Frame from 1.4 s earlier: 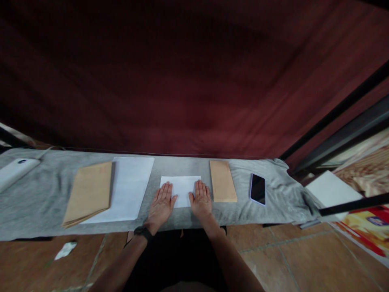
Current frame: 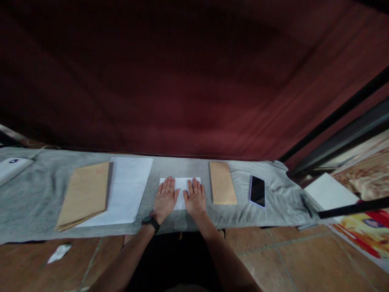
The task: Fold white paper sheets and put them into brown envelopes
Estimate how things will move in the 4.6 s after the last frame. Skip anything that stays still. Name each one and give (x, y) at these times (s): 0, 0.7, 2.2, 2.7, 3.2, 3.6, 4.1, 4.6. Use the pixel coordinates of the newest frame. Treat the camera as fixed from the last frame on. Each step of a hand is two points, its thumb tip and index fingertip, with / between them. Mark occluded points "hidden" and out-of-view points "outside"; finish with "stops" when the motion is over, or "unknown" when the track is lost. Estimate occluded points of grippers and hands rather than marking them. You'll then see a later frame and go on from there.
left hand: (177, 191)/(173, 180) (168, 195)/(163, 184) (177, 220)/(175, 204) (168, 214)/(166, 203) (181, 200)/(181, 188) (175, 192)/(173, 182) (173, 193)/(170, 182) (166, 199)/(160, 187)
right hand: (185, 192)/(189, 181) (189, 194)/(193, 183) (187, 215)/(188, 200) (184, 203)/(185, 192) (181, 199)/(181, 187) (184, 195)/(185, 185) (184, 190)/(186, 180) (197, 196)/(201, 186)

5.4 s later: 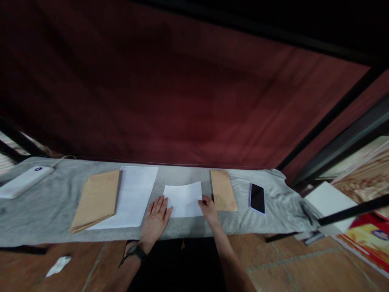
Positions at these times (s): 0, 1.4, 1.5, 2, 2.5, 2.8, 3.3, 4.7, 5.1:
left hand: (170, 210)/(168, 200) (165, 197)/(168, 193) (166, 198)/(163, 188) (179, 209)/(175, 197) (166, 212)/(162, 200) (166, 211)/(162, 200) (185, 198)/(182, 190) (174, 223)/(172, 208) (167, 210)/(168, 199)
right hand: (201, 201)/(200, 203) (180, 209)/(181, 198) (180, 209)/(181, 198) (188, 209)/(189, 197) (198, 207)/(199, 197) (183, 199)/(183, 191) (182, 201)/(182, 191) (181, 224)/(185, 209) (192, 224)/(197, 209)

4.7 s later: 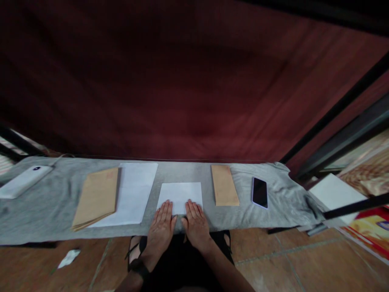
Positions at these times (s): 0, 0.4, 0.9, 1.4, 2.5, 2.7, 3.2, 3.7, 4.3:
left hand: (175, 219)/(172, 205) (167, 207)/(168, 196) (171, 189)/(174, 183) (164, 195)/(160, 199) (164, 211)/(164, 214) (164, 205)/(165, 208) (166, 199)/(165, 201) (166, 194)/(164, 195) (167, 194)/(165, 194)
right hand: (182, 220)/(185, 205) (193, 220)/(197, 205) (193, 219)/(197, 204) (198, 215)/(196, 199) (195, 207)/(193, 212) (195, 203)/(194, 206) (194, 199)/(196, 199) (193, 192)/(196, 190) (184, 198)/(185, 188)

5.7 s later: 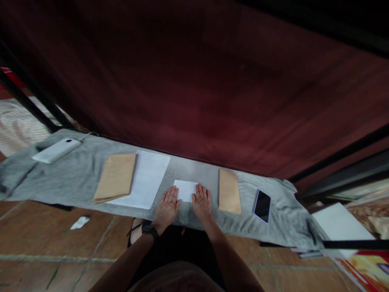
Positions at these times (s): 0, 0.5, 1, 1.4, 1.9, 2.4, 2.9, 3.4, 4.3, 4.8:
left hand: (179, 201)/(178, 190) (178, 202)/(177, 189) (195, 197)/(194, 187) (183, 196)/(181, 185) (178, 198)/(181, 185) (182, 197)/(181, 184) (194, 203)/(198, 192) (193, 202)/(197, 192) (179, 195)/(178, 183) (179, 195)/(178, 183)
right hand: (194, 195)/(196, 186) (188, 196)/(192, 186) (196, 199)/(197, 188) (201, 198)/(202, 188) (180, 195)/(182, 186) (195, 197)/(198, 187) (197, 198)/(198, 188) (196, 198)/(198, 188) (192, 195)/(192, 187) (200, 194)/(202, 187)

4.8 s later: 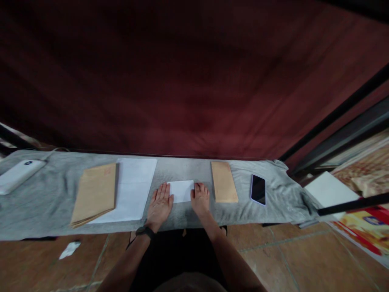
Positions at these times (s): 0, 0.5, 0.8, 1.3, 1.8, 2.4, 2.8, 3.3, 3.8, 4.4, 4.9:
folded white paper sheet: (180, 191) (180, 190) (185, 181) (187, 191) (187, 197) stops
left hand: (171, 197)/(169, 185) (171, 197)/(169, 186) (176, 196)/(174, 186) (177, 197)/(179, 195) (176, 200)/(178, 193) (173, 196)/(174, 187) (189, 205)/(186, 192) (176, 204)/(174, 192) (175, 205)/(172, 193) (188, 202)/(186, 188) (190, 203)/(187, 188)
right hand: (194, 191)/(195, 184) (193, 190)/(190, 191) (195, 187)/(192, 185) (181, 205)/(177, 199) (190, 203)/(185, 196) (187, 205)/(185, 195) (189, 206)/(187, 193) (198, 203)/(197, 191) (182, 204)/(182, 194) (185, 207)/(183, 196) (187, 207)/(185, 196)

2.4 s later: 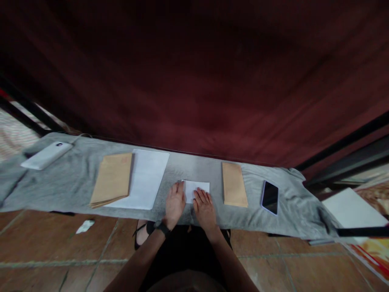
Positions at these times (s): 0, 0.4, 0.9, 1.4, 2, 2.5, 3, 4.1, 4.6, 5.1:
left hand: (183, 192)/(184, 182) (198, 203)/(195, 189) (185, 200)/(183, 187) (184, 200)/(182, 188) (198, 199)/(196, 185) (198, 201)/(197, 186) (191, 196)/(189, 183) (190, 196)/(189, 183) (192, 195)/(190, 184) (200, 200)/(197, 187)
right hand: (195, 202)/(194, 192) (197, 203)/(196, 191) (206, 201)/(207, 190) (191, 201)/(192, 190) (194, 204)/(192, 193) (195, 205)/(194, 193) (205, 200)/(205, 190) (201, 196)/(204, 185) (204, 197)/(207, 187) (204, 197)/(207, 187)

